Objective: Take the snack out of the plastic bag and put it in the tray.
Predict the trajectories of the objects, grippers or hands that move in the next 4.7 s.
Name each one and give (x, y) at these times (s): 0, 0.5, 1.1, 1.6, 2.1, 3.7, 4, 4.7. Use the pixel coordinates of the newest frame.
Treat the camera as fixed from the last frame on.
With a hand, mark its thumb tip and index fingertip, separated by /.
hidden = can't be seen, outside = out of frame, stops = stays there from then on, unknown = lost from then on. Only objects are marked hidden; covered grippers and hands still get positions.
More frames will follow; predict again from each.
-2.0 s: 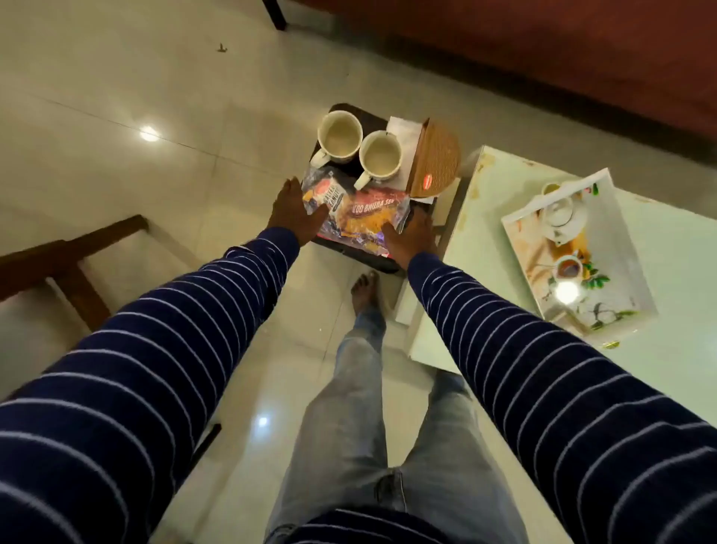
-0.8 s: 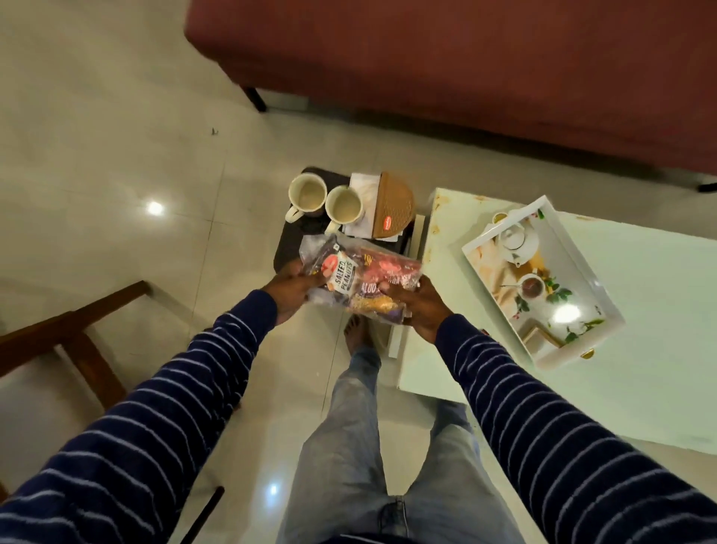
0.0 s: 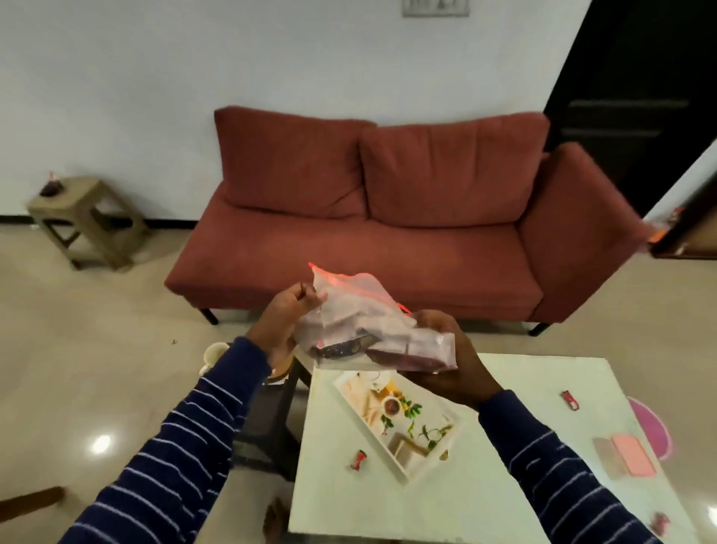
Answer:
clear zip bag with red seal: (367, 325) (397, 330) (409, 350) (501, 356) (513, 394) (556, 452) (533, 446) (417, 434)
black salted peanuts packet: (342, 345) (350, 381) hidden hidden hidden hidden hidden (470, 370)
left hand: (328, 295)/(321, 302) (353, 268)/(366, 268) (353, 284)/(367, 291) (432, 297)/(403, 313) (445, 363)/(435, 356) (522, 437)/(516, 409) (490, 434)/(476, 404) (397, 461)/(386, 433)
right hand: (401, 371)/(417, 320) (479, 366)/(472, 311) (430, 283)/(441, 299) (487, 304)/(495, 309) (513, 305)/(528, 314) unknown

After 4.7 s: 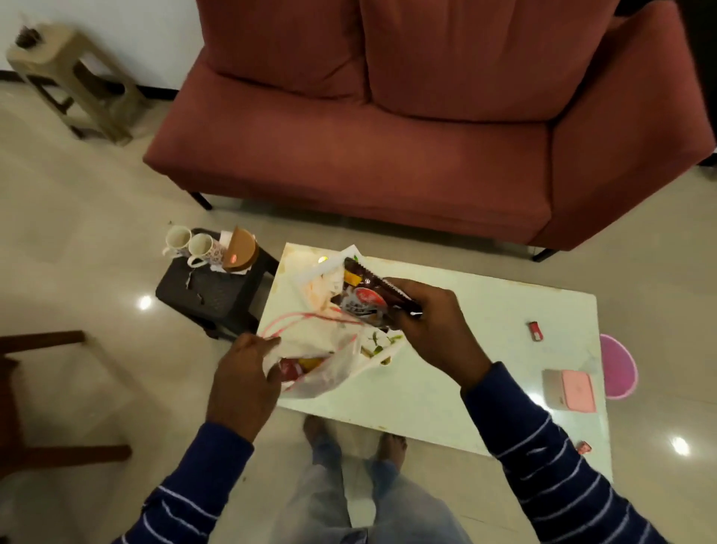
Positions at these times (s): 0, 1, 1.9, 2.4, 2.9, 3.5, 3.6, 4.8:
clear zip bag with red seal: (314, 353) (292, 324) (317, 328) (300, 333) (299, 341) (289, 335) (288, 337) (316, 343)
black salted peanuts packet: (370, 297) (316, 290) stops
left hand: (281, 376)/(278, 348) (281, 344)/(287, 326) (294, 358)/(296, 335) (280, 370)/(276, 337) (280, 364)/(278, 332) (274, 344)/(275, 324) (273, 345)/(273, 322) (305, 379)/(296, 346)
right hand: (387, 311)/(373, 286) (325, 282)/(325, 269) (302, 343)/(304, 351) (298, 347)/(296, 346) (354, 253)/(358, 254) (361, 270)/(361, 276) (357, 272)/(359, 274) (303, 361)/(302, 358)

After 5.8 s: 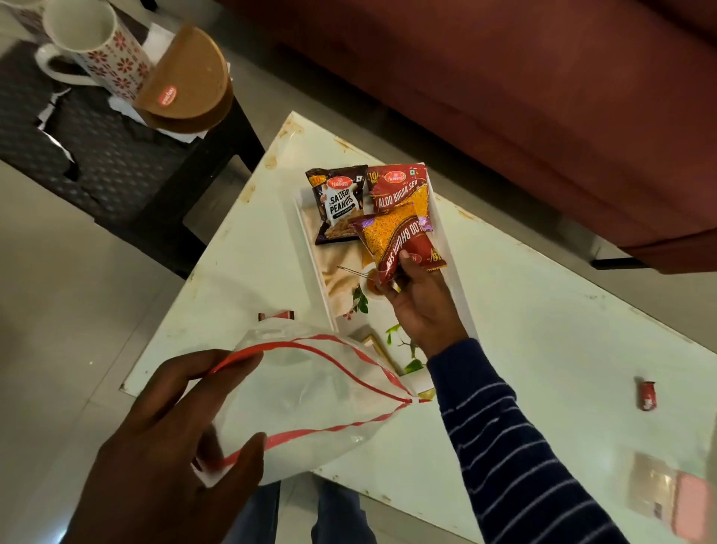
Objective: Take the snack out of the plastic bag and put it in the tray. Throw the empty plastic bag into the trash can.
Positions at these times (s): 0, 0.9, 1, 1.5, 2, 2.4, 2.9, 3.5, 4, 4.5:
clear zip bag with red seal: (308, 398) (312, 394) (315, 388) (342, 378) outside hidden outside outside outside outside
red aloo bhujia packet: (398, 242) (382, 231) stops
left hand: (270, 458)/(270, 354) (287, 516)/(269, 346) (276, 493)/(272, 353) outside/(376, 469) unknown
right hand: (395, 255)/(401, 243) (398, 220)/(397, 203) (420, 298)/(425, 258) (419, 465)/(426, 352) unknown

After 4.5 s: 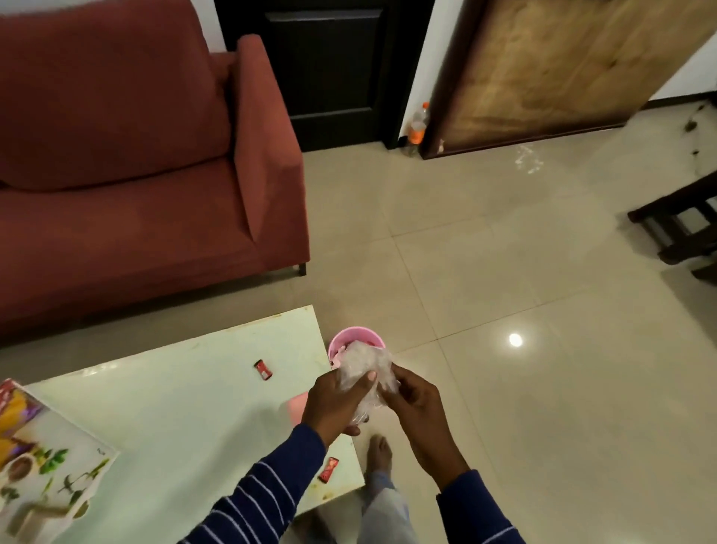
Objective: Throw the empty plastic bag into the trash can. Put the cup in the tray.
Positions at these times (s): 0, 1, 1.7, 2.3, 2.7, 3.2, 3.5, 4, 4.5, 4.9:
clear zip bag with red seal: (364, 372) (350, 351) (350, 351) (350, 351) hidden hidden hidden hidden hidden hidden
left hand: (371, 369)/(359, 371) (366, 378)/(346, 362) (166, 493)/(102, 472) outside outside outside outside outside outside outside
right hand: (379, 384)/(378, 364) (371, 354)/(370, 349) (286, 404)/(284, 383) outside/(115, 495) outside outside outside outside outside outside

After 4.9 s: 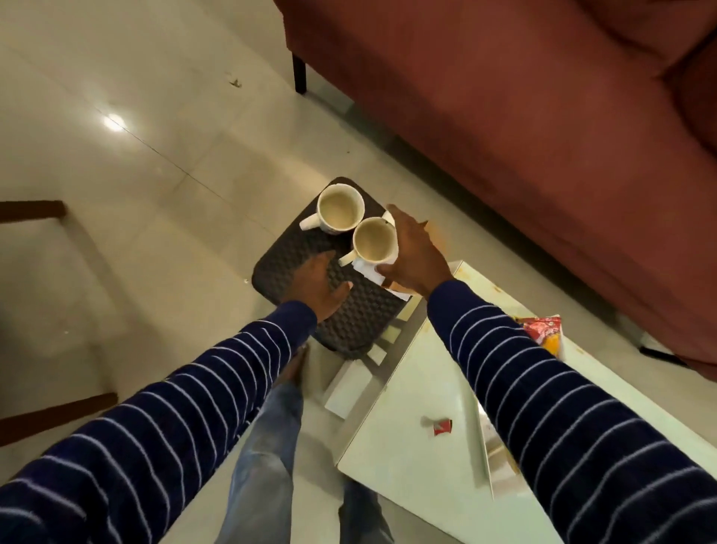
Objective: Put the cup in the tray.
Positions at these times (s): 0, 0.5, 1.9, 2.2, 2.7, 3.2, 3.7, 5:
white mug with red flowers: (374, 241) (397, 277) (526, 475) (515, 456) hidden hidden hidden (532, 469)
white mug with red flowers: (339, 209) (339, 209) (339, 209) (339, 209) (339, 209) (339, 209) (382, 227) (587, 479)
left hand: (351, 282)/(335, 257) (367, 302)/(361, 298) (534, 499)/(523, 497) (527, 505)/(518, 486) (366, 360)/(370, 351) (312, 239)/(299, 200) (348, 247)/(348, 238) (618, 541)/(583, 489)
right hand: (369, 271)/(387, 213) (376, 306)/(396, 250) (536, 504)/(517, 470) (534, 484)/(510, 455) (490, 404)/(492, 363) (340, 251)/(360, 192) (366, 251)/(389, 198) (600, 488)/(576, 463)

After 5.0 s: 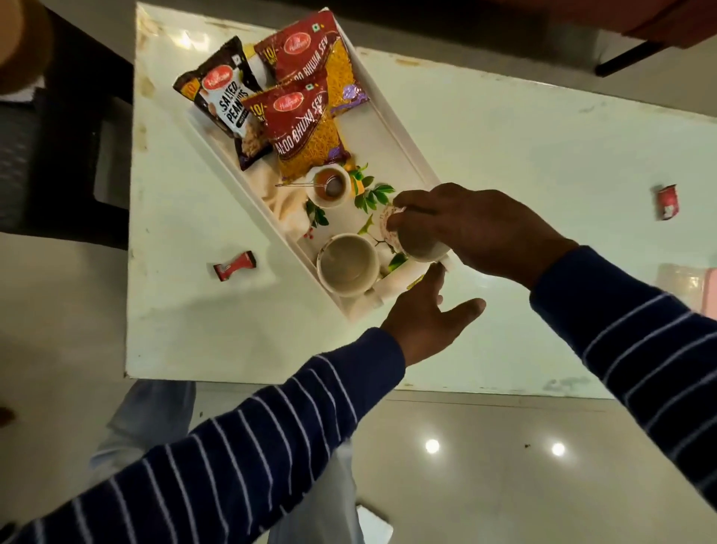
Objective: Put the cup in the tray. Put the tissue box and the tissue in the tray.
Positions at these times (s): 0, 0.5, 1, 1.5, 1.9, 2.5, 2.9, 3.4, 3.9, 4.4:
white mug with red flowers: (417, 233) (400, 210) stops
brown semicircular tissue holder: (20, 45) (20, 45) (20, 45) outside outside (198, 164) (346, 190) (299, 164) (270, 164) (270, 164)
left hand: (485, 296)/(446, 255) (422, 285)/(414, 259) outside outside outside (121, 202)/(136, 155) (315, 256)/(315, 201) (291, 211)/(287, 177) (70, 127)/(63, 105) outside
right hand: (463, 241)/(397, 219) (437, 193)/(360, 182) (211, 121)/(178, 27) outside outside (213, 150)/(251, 79) (345, 174)/(395, 159) (313, 133)/(354, 144) (184, 70)/(205, 47) outside/(32, 2)

